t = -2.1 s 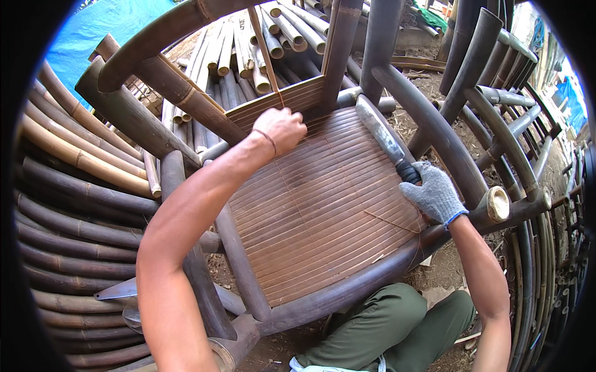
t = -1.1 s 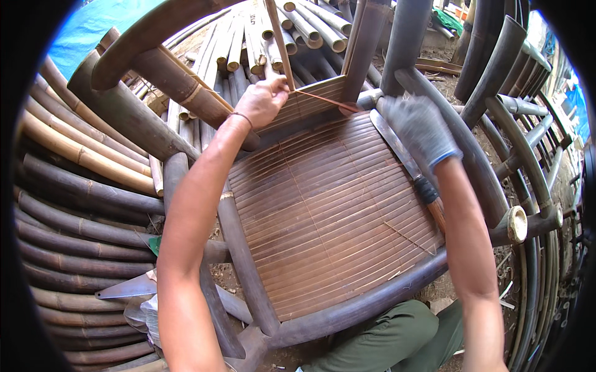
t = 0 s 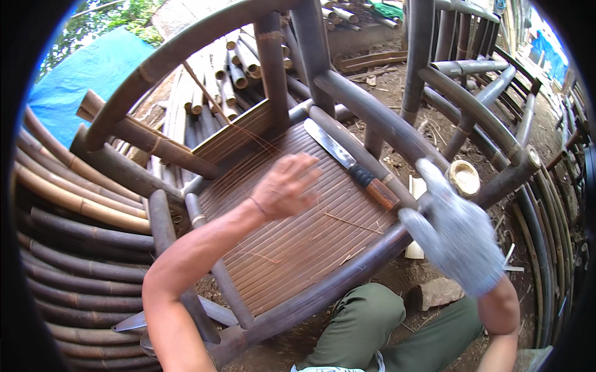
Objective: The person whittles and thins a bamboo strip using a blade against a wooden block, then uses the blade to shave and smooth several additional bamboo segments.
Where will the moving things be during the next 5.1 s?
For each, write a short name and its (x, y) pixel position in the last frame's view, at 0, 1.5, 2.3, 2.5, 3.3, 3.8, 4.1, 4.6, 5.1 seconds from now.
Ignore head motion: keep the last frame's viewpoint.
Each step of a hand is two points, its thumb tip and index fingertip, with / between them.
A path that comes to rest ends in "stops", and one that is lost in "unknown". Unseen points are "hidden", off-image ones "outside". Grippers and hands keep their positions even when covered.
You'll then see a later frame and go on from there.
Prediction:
machete with wooden handle: (348, 162) (474, 365) (470, 307) (476, 296) (486, 298) (516, 292) (500, 298) (482, 291) (486, 286)
flat bamboo strip: hidden (472, 272) (483, 277) (480, 285) (491, 293) (469, 273) (449, 316) (475, 286) (465, 300)
left hand: (316, 195)/(322, 172) (477, 267)/(477, 259) (458, 311)/(456, 307) (452, 319)/(450, 316) (472, 321)/(469, 315) (458, 315)/(456, 307) (473, 309)/(477, 299) (458, 314)/(455, 308) (441, 333)/(444, 320)
right hand: (403, 225)/(422, 175) outside (469, 319)/(472, 320) (473, 314)/(472, 318) (481, 315)/(480, 317) (506, 299)/(496, 309) (490, 300)/(483, 305) (479, 308)/(478, 312) (489, 297)/(486, 303)

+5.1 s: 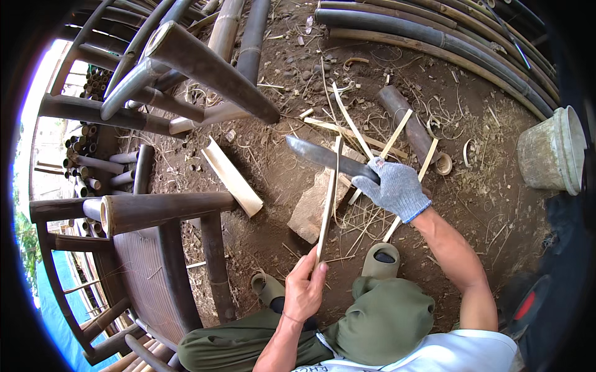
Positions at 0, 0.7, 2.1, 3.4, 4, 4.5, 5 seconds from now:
machete with wooden handle: (341, 164) (335, 193) (366, 160) (318, 177) (324, 176) (328, 149) (383, 155)
flat bamboo strip: (329, 205) (329, 186) (293, 177) (319, 191) (332, 155) (311, 147) (347, 192)
left hand: (326, 269)/(321, 250) (324, 247)/(326, 226) (295, 181)/(280, 167) (322, 193)/(308, 181) (354, 99)/(341, 93) (297, 72)/(289, 69) (425, 179)/(420, 176)
right hand: (365, 166)/(381, 166) (350, 204)/(370, 198) (378, 199)/(370, 193) (350, 231)/(352, 218) (337, 197)/(345, 196) (338, 171)/(345, 169) (396, 211)/(399, 202)

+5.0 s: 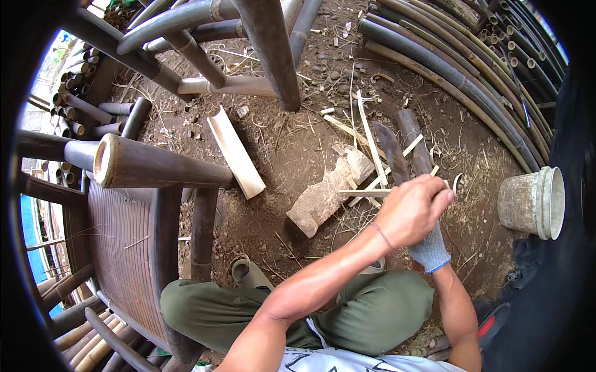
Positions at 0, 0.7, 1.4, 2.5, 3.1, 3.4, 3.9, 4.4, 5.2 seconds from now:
machete with wooden handle: (398, 167) (350, 202) (346, 192) (361, 179) (365, 180) (386, 167) (398, 158) (370, 174) (402, 161)
flat bamboo strip: (377, 193) (402, 172) (362, 199) (345, 227) (343, 228) (326, 220) (359, 224) (350, 215) (358, 233)
short pale bamboo offcut: hidden hidden (358, 183) (478, 168) stops
left hand: (449, 194)/(441, 192) (362, 195)/(366, 201) (309, 232)/(314, 246) (334, 267)/(336, 263) (325, 284)/(329, 278) (317, 277)/(321, 273) (333, 283)/(336, 275) (327, 274)/(325, 257) (341, 272)/(346, 260)
right hand: (400, 219)/(402, 211) (348, 213)/(354, 209) (345, 205)/(349, 217) (365, 208)/(376, 211) (376, 201)/(390, 207) (397, 195)/(399, 203) (402, 184)/(404, 191) (380, 201)/(390, 204) (387, 188)/(384, 197)

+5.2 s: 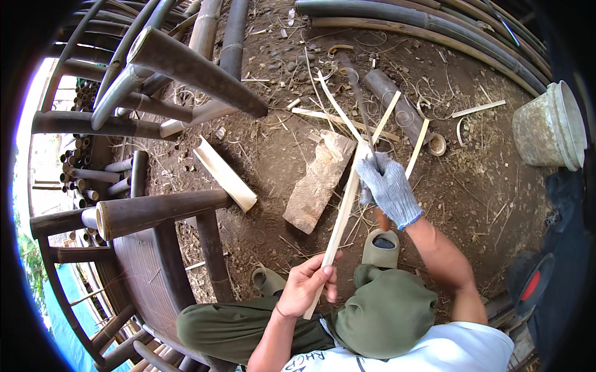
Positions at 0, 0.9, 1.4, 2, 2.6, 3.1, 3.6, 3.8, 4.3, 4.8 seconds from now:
machete with wooden handle: (367, 130) (313, 216) (368, 168) (359, 161) (325, 163) (347, 172) (330, 159) (325, 156) (345, 157) (353, 143)
flat bamboo strip: (342, 221) (315, 208) (299, 236) (242, 138) (323, 192) (323, 188) (327, 189) (301, 181) (78, 196) (90, 302)
left hand: (329, 266)/(337, 251) (311, 245)/(318, 227) (293, 248)/(301, 232) (267, 167)/(272, 173) (327, 216)/(326, 221) (327, 216)/(325, 221) (332, 219)/(328, 219) (320, 207)/(315, 198) (75, 143)/(82, 135) (96, 258)/(104, 271)
right hand: (357, 165)/(362, 174) (332, 237)/(352, 218) (368, 190)/(372, 182) (371, 210)/(375, 203) (338, 189)/(347, 183) (339, 184)/(349, 174) (345, 188)/(356, 184) (343, 188)/(354, 185) (370, 184)/(375, 173) (366, 172)/(369, 159)

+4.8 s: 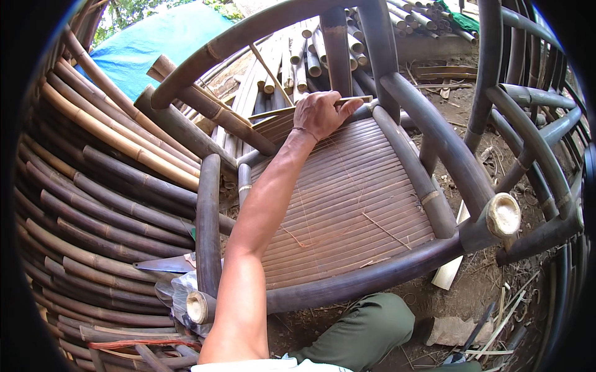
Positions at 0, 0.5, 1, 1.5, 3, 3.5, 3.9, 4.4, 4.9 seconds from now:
machete with wooden handle: (475, 333) (475, 333) (475, 333) hidden (325, 97) (281, 113) (274, 118) (320, 102) (349, 102)
flat bamboo strip: (312, 107) (302, 102) (292, 86) (288, 86) (275, 103) (263, 110) (263, 110) (285, 105) (289, 105)
thin reddish binding cord: (317, 131) (317, 131) (317, 131) (317, 131) (317, 131) (305, 185) (300, 164) (309, 125) (309, 125)
left hand: (364, 107)/(333, 112) (331, 92)/(315, 96) (313, 65)/(299, 72) (317, 74)/(300, 71) (278, 140)/(267, 104) (300, 226)/(299, 224) (301, 214)/(298, 214) (273, 145)/(267, 112) (270, 144)/(267, 110)
right hand: (454, 349)/(463, 346) (455, 345)/(465, 343) (455, 346)/(466, 344) (477, 355)/(491, 351) (344, 121)/(349, 107) (307, 145)/(310, 128) (295, 133)/(298, 124) (352, 141)/(354, 120) (372, 136)/(378, 122)

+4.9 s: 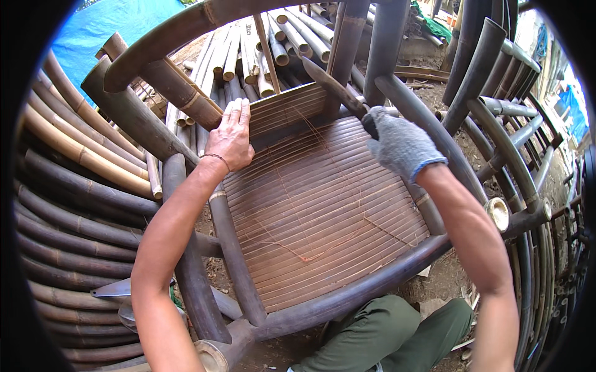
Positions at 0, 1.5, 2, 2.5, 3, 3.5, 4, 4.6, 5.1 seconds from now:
machete with wooden handle: (346, 99) (365, 150) (365, 150) (365, 150) (365, 150) (365, 150) (365, 150) (386, 168) (357, 109)
thin reddish binding cord: (307, 123) (275, 97) (275, 118) (293, 108) (305, 89) (271, 114) (303, 110) (302, 116) (297, 116)
left hand: (244, 140)/(242, 99) (264, 70)/(266, 63) (276, 109)/(274, 110) (253, 57)/(275, 66) (275, 86)/(270, 84) (278, 115)/(268, 98) (248, 65)/(250, 67) (257, 74)/(255, 75) (253, 85)/(248, 87)
right hand: (374, 138)/(379, 123) (278, 69)/(274, 60) (294, 145)/(301, 142) (313, 137)/(338, 100) (355, 83)/(349, 90) (279, 163)/(270, 153) (396, 209)/(394, 192) (396, 204)/(409, 180) (372, 149)/(384, 135)

